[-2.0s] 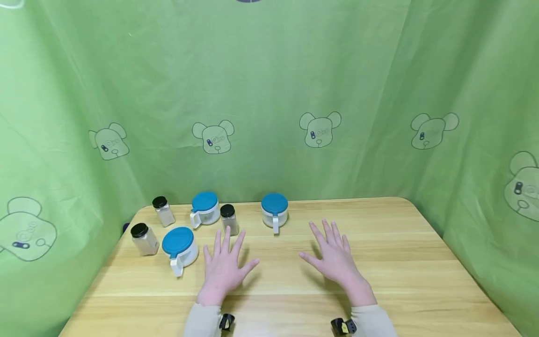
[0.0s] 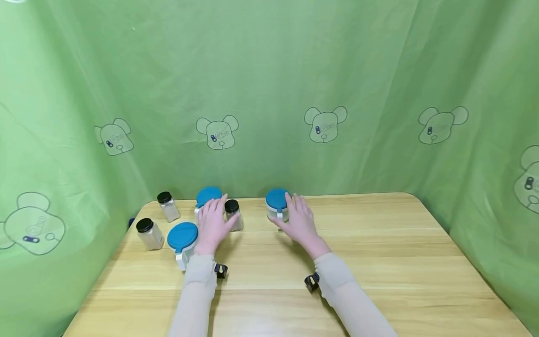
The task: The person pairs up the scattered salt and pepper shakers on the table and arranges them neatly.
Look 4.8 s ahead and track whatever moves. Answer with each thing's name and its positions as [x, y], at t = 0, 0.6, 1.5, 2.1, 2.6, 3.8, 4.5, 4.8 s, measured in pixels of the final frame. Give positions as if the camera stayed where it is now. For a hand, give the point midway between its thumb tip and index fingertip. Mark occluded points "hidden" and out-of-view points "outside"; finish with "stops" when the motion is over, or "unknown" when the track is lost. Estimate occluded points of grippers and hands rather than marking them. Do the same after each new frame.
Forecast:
white seasoning pot with blue lid: [278, 205] [277, 205] [277, 205] [278, 206] [278, 205] [284, 205] [294, 204] [301, 205]
glass shaker with black cap: [233, 214] [233, 214] [235, 215] [236, 216] [236, 216] [239, 215] [244, 214] [250, 214]
left hand: [247, 203] [247, 207] [248, 209] [250, 210] [249, 210] [252, 208] [258, 206] [264, 206]
right hand: [292, 205] [290, 202] [291, 199] [292, 199] [293, 200] [298, 199] [308, 200] [315, 201]

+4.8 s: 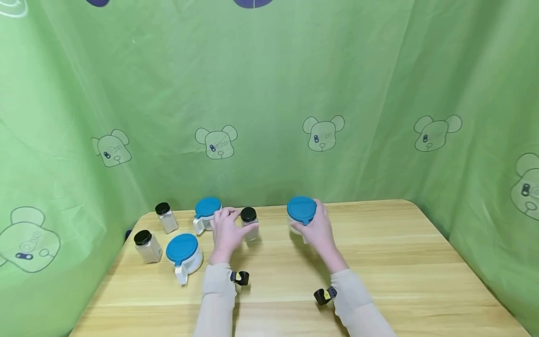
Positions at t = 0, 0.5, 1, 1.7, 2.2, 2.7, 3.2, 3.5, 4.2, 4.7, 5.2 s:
white seasoning pot with blue lid: [302, 214] [314, 215] [328, 218] [346, 221] [355, 222] [365, 221] [374, 223] [379, 225] [391, 228] stops
glass shaker with black cap: [250, 224] [260, 224] [270, 226] [285, 228] [295, 231] [309, 234] [320, 239] [325, 240] [341, 234] [349, 232] [356, 231]
left hand: [264, 216] [275, 216] [283, 219] [299, 223] [309, 225] [323, 229] [336, 234] [341, 236] [357, 230] [365, 228] [371, 226]
right hand: [315, 210] [328, 211] [343, 213] [360, 216] [367, 217] [379, 215] [389, 216] [393, 218] [406, 220] [409, 221] [409, 223]

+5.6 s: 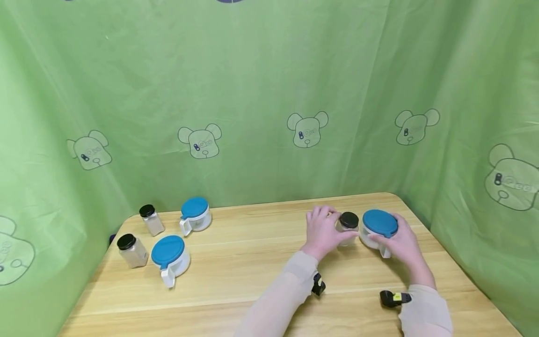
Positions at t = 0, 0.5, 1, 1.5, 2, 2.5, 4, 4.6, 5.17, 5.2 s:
left hand: [362, 224] [366, 223] [368, 223] [370, 225] [371, 226] [372, 226] [362, 226] [347, 227] [337, 233] [337, 234]

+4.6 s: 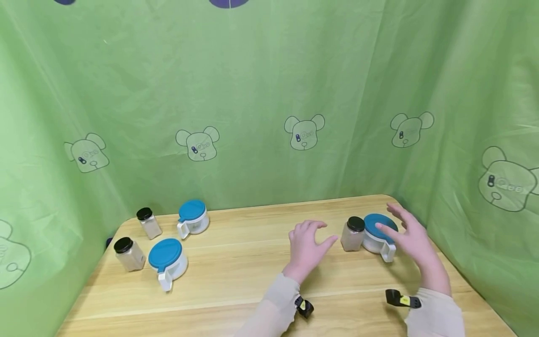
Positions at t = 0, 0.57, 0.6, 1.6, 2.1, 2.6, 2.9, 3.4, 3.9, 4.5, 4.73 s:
left hand: [344, 229] [335, 235] [334, 235] [302, 243] [291, 245] [281, 245] [274, 246] [266, 246] [252, 244] [233, 235] [222, 231]
right hand: [395, 212] [385, 211] [384, 211] [361, 213] [348, 217] [337, 221] [331, 224] [321, 228] [307, 237] [292, 250] [288, 255]

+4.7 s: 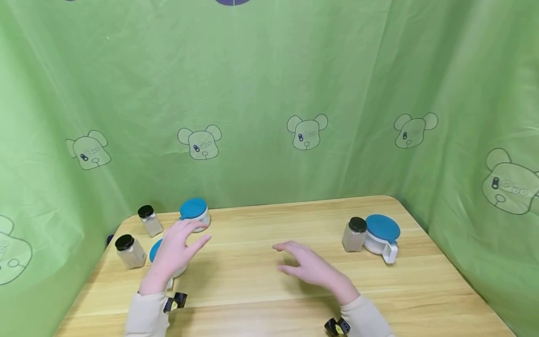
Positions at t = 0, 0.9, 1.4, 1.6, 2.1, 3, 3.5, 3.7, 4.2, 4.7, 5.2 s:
left hand: [224, 230] [186, 223] [169, 223] [164, 223] [148, 224] [139, 238] [140, 243] stops
right hand: [289, 255] [272, 268] [253, 265] [248, 264] [226, 262] [201, 260] [188, 255] [183, 255] [181, 251] [182, 250] [190, 248]

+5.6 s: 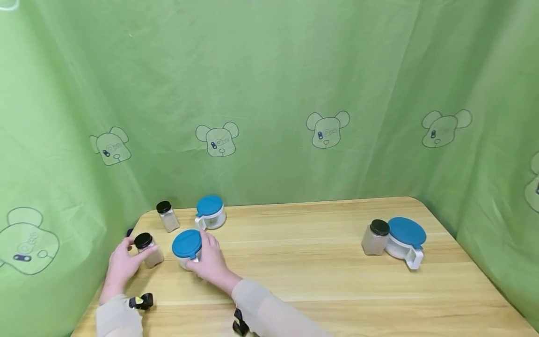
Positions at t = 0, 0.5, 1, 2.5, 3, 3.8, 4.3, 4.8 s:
white seasoning pot with blue lid: [190, 250] [189, 249] [189, 250] [200, 242] [209, 241] [219, 238] [226, 238] [233, 237]
glass shaker with black cap: [149, 250] [149, 250] [149, 250] [154, 245] [160, 242] [172, 240] [178, 238] [186, 239]
left hand: [160, 242] [161, 243] [161, 244] [166, 238] [172, 235] [184, 232] [193, 231] [200, 231]
right hand: [208, 243] [204, 240] [203, 240] [214, 234] [223, 232] [233, 230] [240, 230] [247, 230]

